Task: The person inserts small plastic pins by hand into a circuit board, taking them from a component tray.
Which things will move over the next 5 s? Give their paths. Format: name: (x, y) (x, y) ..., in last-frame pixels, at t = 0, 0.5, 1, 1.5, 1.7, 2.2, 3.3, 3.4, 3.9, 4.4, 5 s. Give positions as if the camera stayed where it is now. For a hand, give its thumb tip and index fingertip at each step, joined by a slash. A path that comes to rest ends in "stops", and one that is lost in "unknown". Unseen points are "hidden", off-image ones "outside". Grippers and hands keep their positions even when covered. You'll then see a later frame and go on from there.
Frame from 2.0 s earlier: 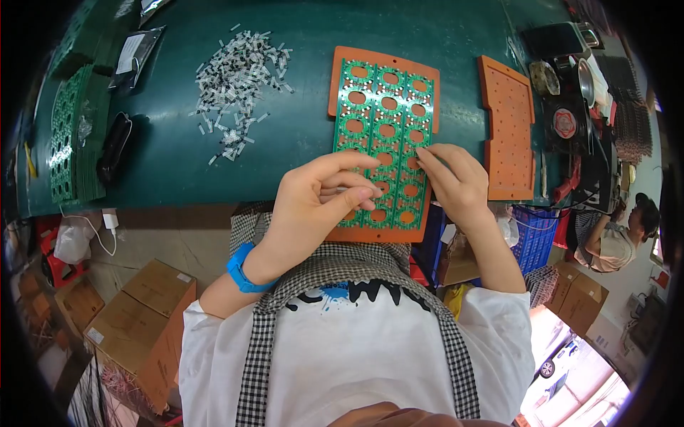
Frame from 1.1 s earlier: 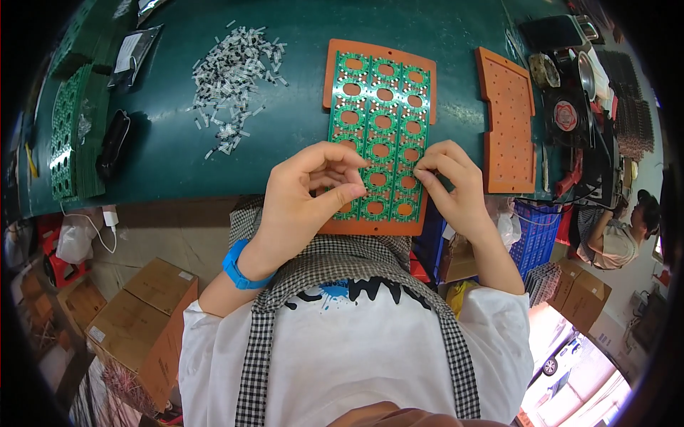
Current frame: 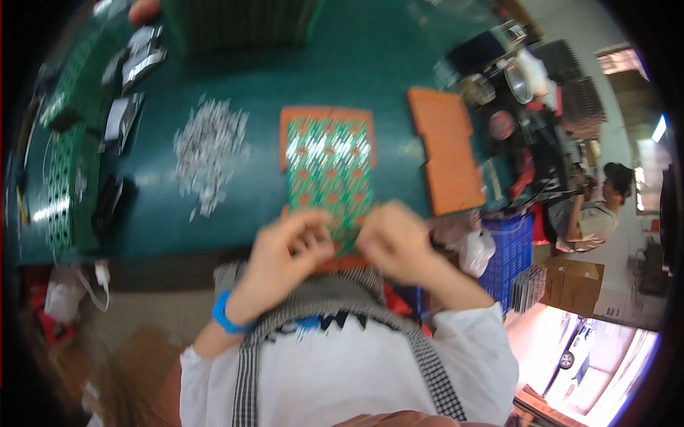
orange jig holding a green circuit board: (329, 186) (329, 186) (329, 186) (329, 186) (329, 186) (350, 183) (337, 182) stops
handful of small plastic pins: hidden (202, 192) (197, 189) (206, 186) (218, 182) (226, 182) (297, 175) (295, 176) (296, 177) (299, 182) (301, 184)
left hand: (318, 244)/(317, 216) (212, 191)/(205, 187) (199, 185)/(196, 183) (202, 185)/(203, 171) (211, 184)/(210, 169) (219, 185)/(221, 171) (289, 180)/(294, 168) (288, 180)/(293, 170) (289, 179)/(293, 173) (291, 181)/(289, 158) (293, 185)/(297, 178)
right hand: (365, 237)/(367, 232) (373, 230)/(375, 226) (373, 230)/(375, 224) (374, 231)/(375, 226) (377, 239)/(376, 233) (403, 244)/(394, 232) (331, 113)/(330, 115) (334, 108)/(336, 108) (331, 115)/(333, 114) (308, 169)/(305, 149) (320, 157)/(323, 151)

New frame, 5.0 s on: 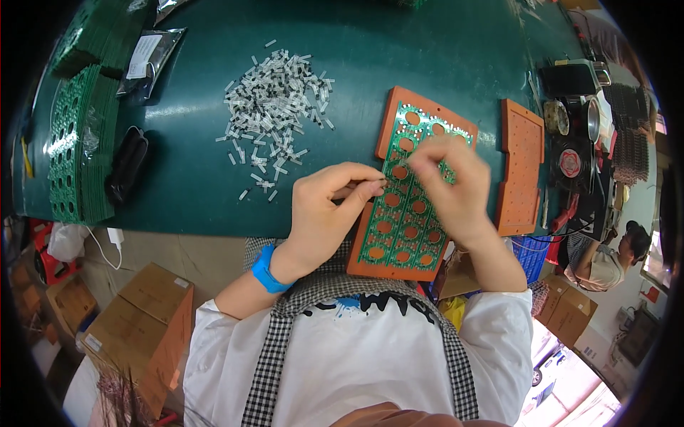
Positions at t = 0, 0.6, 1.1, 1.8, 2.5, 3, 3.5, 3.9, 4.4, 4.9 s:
handful of small plastic pins: (383, 183) (378, 176) (385, 187) (375, 181) (391, 213) hidden hidden hidden hidden hidden
handful of small plastic pins: hidden hidden hidden hidden hidden (281, 149) (324, 160) (360, 184) (379, 203) (382, 210)
left hand: (373, 182)/(378, 173) (371, 178)/(376, 163) (375, 184)/(379, 156) (370, 181)/(372, 159) (384, 202)/(388, 171) (287, 154)/(276, 143) (314, 162)/(314, 147) (349, 182)/(356, 158) (371, 198)/(381, 169) (373, 206)/(382, 169)
right hand: (413, 159)/(417, 153) (422, 133)/(426, 127) (399, 187)/(399, 174) (413, 160)/(418, 154) (396, 215)/(399, 204) (405, 189)/(412, 186) (402, 189)/(411, 184) (400, 202)/(404, 188) (387, 209)/(391, 193) (404, 195)/(401, 179)

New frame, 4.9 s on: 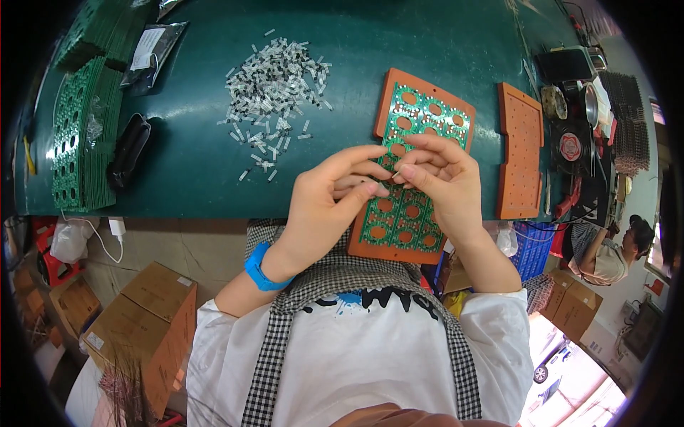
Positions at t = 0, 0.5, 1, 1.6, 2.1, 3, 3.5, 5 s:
handful of small plastic pins: (382, 188) (378, 183) (347, 165) (357, 169) (376, 187) (394, 204) hidden hidden
left hand: (373, 185)/(380, 147) (365, 184)/(371, 142) (343, 168)/(349, 143) (351, 167)/(350, 148) (372, 178)/(372, 153) (385, 208)/(398, 169) (348, 177)/(358, 167) (331, 189)/(328, 184)
right hand: (403, 173)/(399, 157) (409, 179)/(413, 171) (401, 198)/(408, 191) (396, 195)/(404, 188) (387, 210)/(398, 194) (399, 208)/(399, 191) (392, 222)/(397, 216) (414, 225)/(420, 219)

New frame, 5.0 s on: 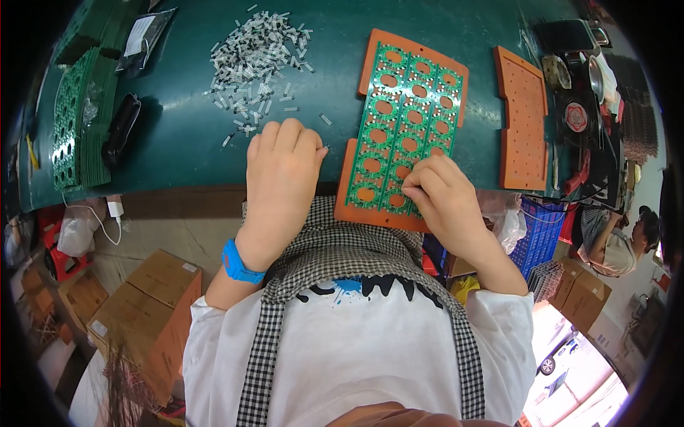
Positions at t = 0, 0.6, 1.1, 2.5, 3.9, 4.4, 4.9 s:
handful of small plastic pins: hidden hidden hidden hidden (286, 103) (334, 114) (357, 123)
left hand: (319, 154)/(315, 148) (378, 180)/(375, 156) (325, 129)/(325, 112) (289, 103)/(280, 89) (281, 110)/(275, 101) (323, 116)/(326, 100) (345, 128)/(351, 101)
right hand: (409, 192)/(414, 185) (397, 200)/(400, 176) (422, 168)/(426, 161) (427, 137)/(430, 131) (433, 117)/(433, 110) (429, 113)/(431, 107) (429, 113)/(432, 107)

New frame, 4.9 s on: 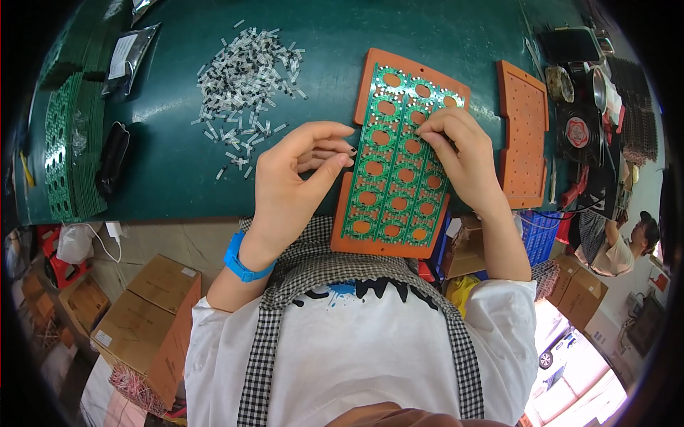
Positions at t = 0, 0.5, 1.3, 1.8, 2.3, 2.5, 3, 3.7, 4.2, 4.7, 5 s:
handful of small plastic pins: (352, 152) (366, 159) (387, 180) (384, 181) hidden hidden hidden hidden hidden hidden hidden
left hand: (340, 157)/(346, 128) (356, 162)/(357, 126) (380, 181)/(385, 142) (376, 181)/(377, 136) (302, 143)/(290, 115) (283, 133)/(275, 121) (309, 135)/(306, 127) (367, 168)/(369, 129) (245, 170)/(224, 150) (271, 119)/(269, 112) (305, 128)/(310, 115)
right hand: (426, 135)/(429, 130) (428, 142)/(428, 134) (413, 169)/(415, 151) (390, 191)/(386, 169) (440, 116)/(443, 112) (434, 107)/(437, 104) (432, 107)/(437, 103) (400, 166)/(402, 146) (437, 80)/(441, 80) (430, 81)/(436, 79) (430, 82)/(435, 78)

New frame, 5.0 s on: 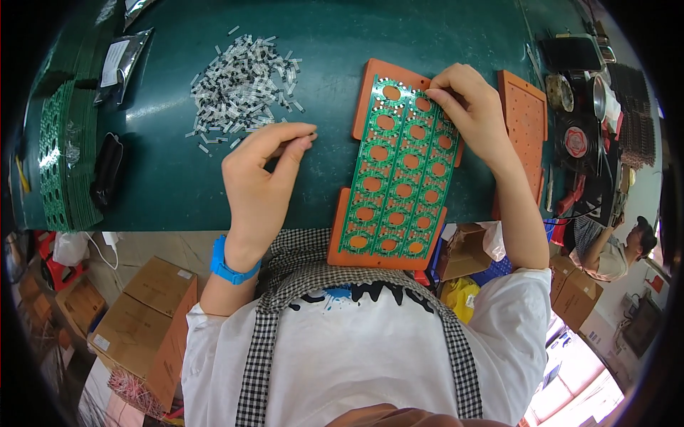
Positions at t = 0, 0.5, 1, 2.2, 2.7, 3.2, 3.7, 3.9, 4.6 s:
handful of small plastic pins: hidden hidden (281, 136) (337, 153) (392, 203) (351, 166) (358, 165) (366, 178) (368, 184)
left hand: (303, 140)/(308, 127) (358, 165)/(355, 123) (289, 140)/(279, 125) (329, 157)/(326, 127) (384, 202)/(393, 165) (343, 165)/(355, 152) (344, 161)/(345, 141) (355, 168)/(358, 146) (359, 173)/(360, 149)
right hand: (431, 93)/(436, 89) (400, 159)/(406, 134) (460, 102)/(462, 100) (458, 105)/(460, 104) (397, 204)/(398, 186) (459, 129)/(460, 127) (456, 134)/(458, 125) (455, 140)/(455, 131) (456, 131)/(456, 126)

